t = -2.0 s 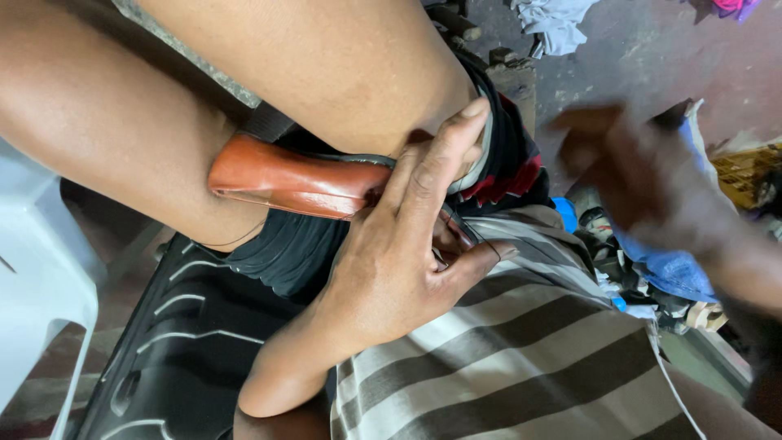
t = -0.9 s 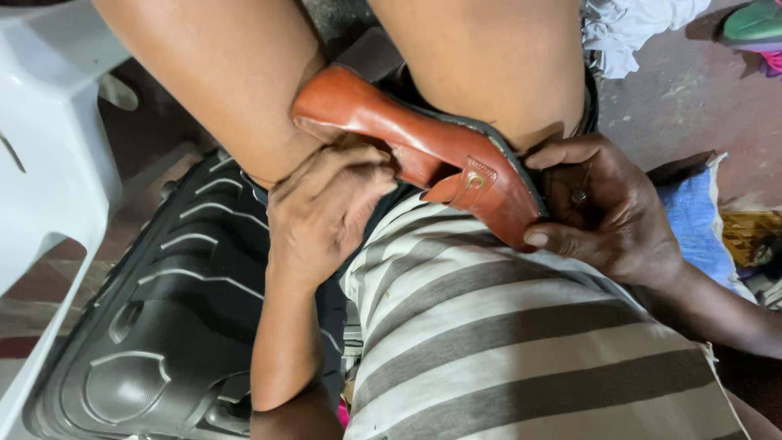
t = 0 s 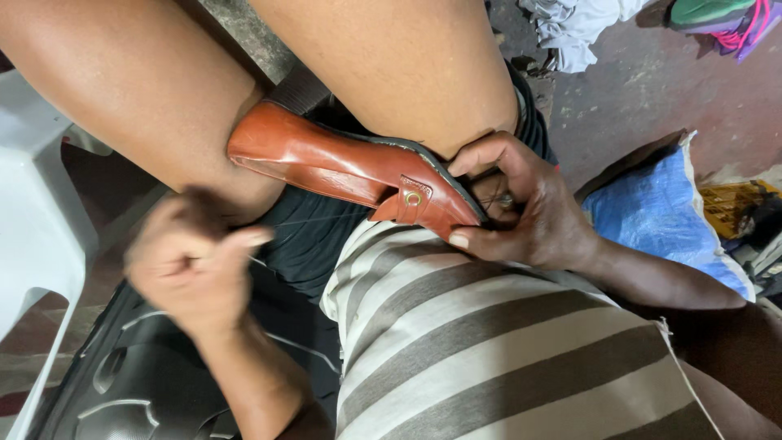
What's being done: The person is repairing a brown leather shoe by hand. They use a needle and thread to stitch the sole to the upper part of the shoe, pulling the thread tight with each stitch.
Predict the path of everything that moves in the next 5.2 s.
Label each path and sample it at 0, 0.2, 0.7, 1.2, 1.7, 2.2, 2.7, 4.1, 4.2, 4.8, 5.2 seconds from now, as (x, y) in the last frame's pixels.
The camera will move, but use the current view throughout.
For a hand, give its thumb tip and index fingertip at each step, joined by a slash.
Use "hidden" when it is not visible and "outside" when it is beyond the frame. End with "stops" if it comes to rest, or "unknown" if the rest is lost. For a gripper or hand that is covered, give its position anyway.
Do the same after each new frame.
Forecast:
brown leather shoe: (364, 171) (357, 175) (361, 159) (372, 162) (364, 170) (351, 174) (350, 171) (343, 205) (338, 209) (335, 201) (339, 187)
stitching awl needle: (503, 200) (493, 202) (502, 190) (508, 199) (530, 177) (558, 149) (514, 127) (575, 82) (600, 39) (431, 274) (435, 252)
thin black thread: (305, 220) (289, 222) (228, 223) (238, 214) (253, 201) (237, 218) (434, 85) (498, 172) (545, 135) (451, 156) (451, 156)
left hand: (269, 229)/(217, 267) (129, 223)/(124, 272) (344, 204)/(342, 188) (369, 206)/(342, 206) (369, 189)/(350, 202) (345, 225)/(343, 220) (363, 211)/(358, 195) (357, 274)/(366, 222) (351, 280)/(359, 213) (382, 285)/(382, 248) (406, 264)/(397, 229)
right hand: (457, 240)/(459, 174) (455, 243)/(455, 174) (462, 235)/(463, 162) (469, 249)/(465, 164) (492, 256)/(480, 135) (539, 173)/(536, 192) (521, 153)/(514, 189) (578, 109)/(561, 93) (597, 89)/(590, 73) (471, 272)/(427, 270) (502, 257)/(440, 242)

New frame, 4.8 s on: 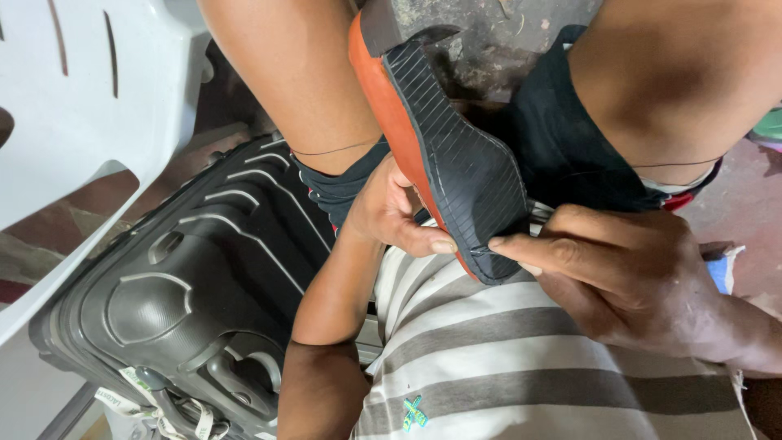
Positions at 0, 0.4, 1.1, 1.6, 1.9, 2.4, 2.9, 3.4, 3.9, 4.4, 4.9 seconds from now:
brown leather shoe: (440, 153) (445, 143) (447, 132) (441, 128) (441, 124) (453, 128) (457, 139) (457, 139) (461, 140) (453, 137) (452, 136)
stitching awl needle: (503, 249) (504, 237) (527, 210) (523, 204) (537, 207) (558, 210) (579, 213) (574, 213) (563, 204) (543, 202) (539, 206)
thin black thread: (666, 165) (666, 165) (666, 165) (666, 165) (666, 165) (666, 165) (369, 158) (412, 164) (582, 151) (577, 150) (568, 148)
left hand: (450, 249)/(464, 212) (477, 237)/(482, 199) (501, 230)/(485, 185) (508, 225)/(492, 181) (512, 216)/(498, 176) (491, 205)/(482, 180) (317, 178)/(302, 167) (389, 201)/(385, 195) (472, 172)/(485, 161) (470, 178)/(486, 167) (470, 183)/(490, 180)
right hand: (541, 260)/(505, 241) (566, 260)/(516, 225) (575, 227)/(541, 200) (560, 231)/(531, 197) (546, 227)/(537, 207) (568, 223)/(550, 192) (598, 219)/(577, 202) (603, 218)/(576, 199) (584, 215)/(574, 195) (583, 232)/(571, 200) (583, 239)/(555, 201)

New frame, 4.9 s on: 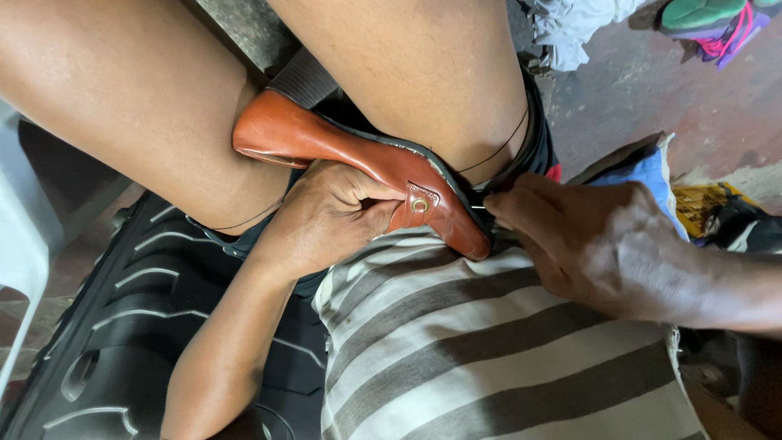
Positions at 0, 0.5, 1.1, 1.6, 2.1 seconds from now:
left hand: (404, 203)/(424, 195) (397, 204)/(419, 192) (390, 206)/(410, 191) (392, 204)/(402, 185) (340, 207)/(343, 191)
right hand: (535, 231)/(497, 201) (507, 222)/(492, 199) (519, 204)/(507, 193) (494, 212)/(548, 202) (535, 185)/(595, 168)

